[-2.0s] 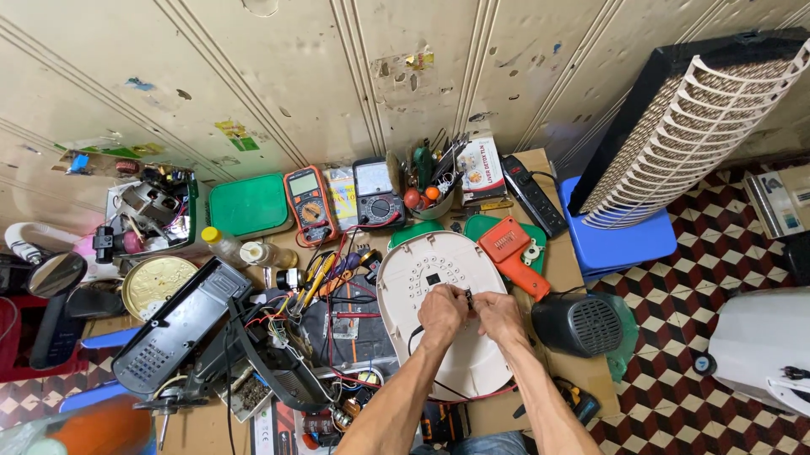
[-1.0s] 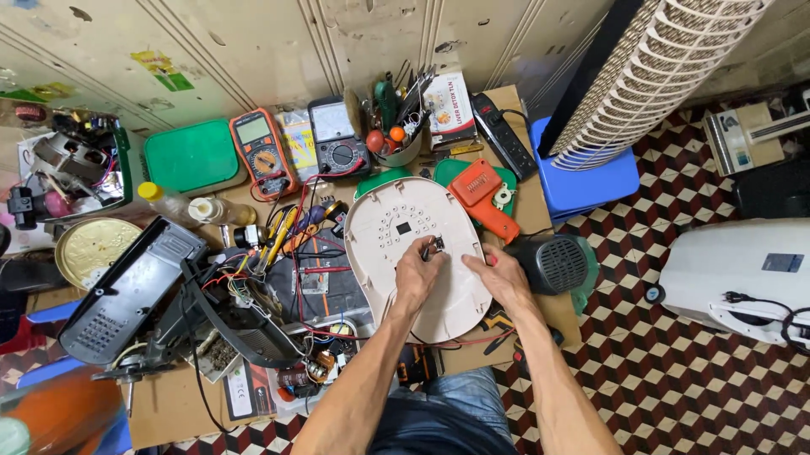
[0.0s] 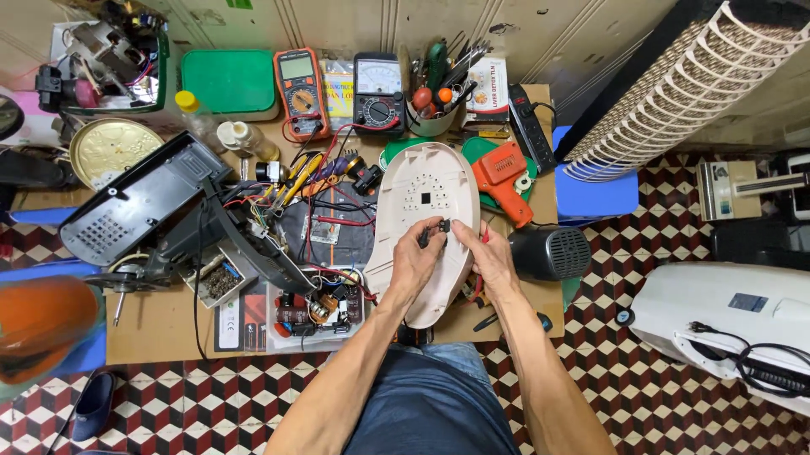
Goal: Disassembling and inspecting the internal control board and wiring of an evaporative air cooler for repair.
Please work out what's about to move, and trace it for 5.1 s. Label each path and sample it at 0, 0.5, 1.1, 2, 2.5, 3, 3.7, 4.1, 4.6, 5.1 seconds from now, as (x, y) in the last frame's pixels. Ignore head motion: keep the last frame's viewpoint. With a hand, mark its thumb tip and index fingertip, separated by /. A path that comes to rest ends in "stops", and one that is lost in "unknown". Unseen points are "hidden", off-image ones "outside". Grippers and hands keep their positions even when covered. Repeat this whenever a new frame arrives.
white oval plastic control panel cover: (427, 234) (418, 236) (421, 239) (433, 260) (437, 253) (439, 247) (436, 245) (436, 246) (436, 248) (436, 257)
red multimeter test probe: (485, 238) (477, 234) (485, 231) (485, 327) (472, 268) stops
black multimeter test probe: (424, 238) (418, 236) (423, 236) (441, 254) (447, 248) stops
left hand: (443, 236)/(440, 221) (440, 235)/(434, 221) (446, 238)/(443, 227) (455, 255)/(446, 246) (452, 240)/(455, 240) (455, 240)/(457, 238) (458, 243)/(459, 239) (458, 242)/(459, 239) (459, 240)/(460, 240) (458, 247)/(460, 243)
right hand: (459, 227)/(454, 225) (448, 226)/(448, 230) (451, 229)/(453, 214) (480, 287)/(470, 301) (471, 261)/(465, 253) stops

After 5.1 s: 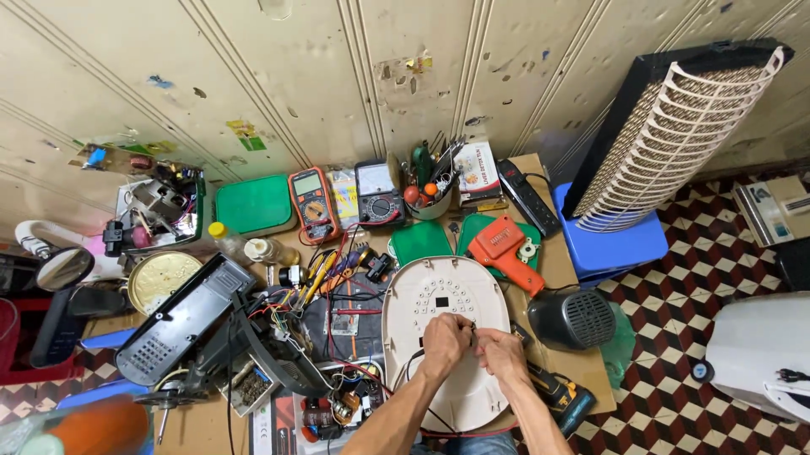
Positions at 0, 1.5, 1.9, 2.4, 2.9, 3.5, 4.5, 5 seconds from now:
white oval plastic control panel cover: (447, 341) (448, 333) (446, 329) (447, 335) (450, 343) (452, 334) (426, 352) (443, 363)
red multimeter test probe: (485, 344) (533, 334) (489, 341) (486, 341) (487, 340) (526, 350) hidden hidden
black multimeter test probe: (459, 330) (458, 328) (457, 326) (459, 330) (460, 332) (460, 331) (423, 346) (431, 341)
left hand: (467, 329)/(468, 324) (464, 327)/(466, 324) (463, 325)/(466, 322) (466, 328)/(468, 324) (466, 331)/(471, 327) (478, 337)/(466, 327) (437, 343)/(425, 330) (446, 343)/(442, 325)
right hand: (482, 341)/(475, 334) (527, 322)/(520, 327) (484, 338)/(484, 328) (476, 337)/(476, 333) (480, 338)/(478, 335) (510, 356)/(509, 342) (452, 379)/(478, 335) (475, 351)/(492, 319)

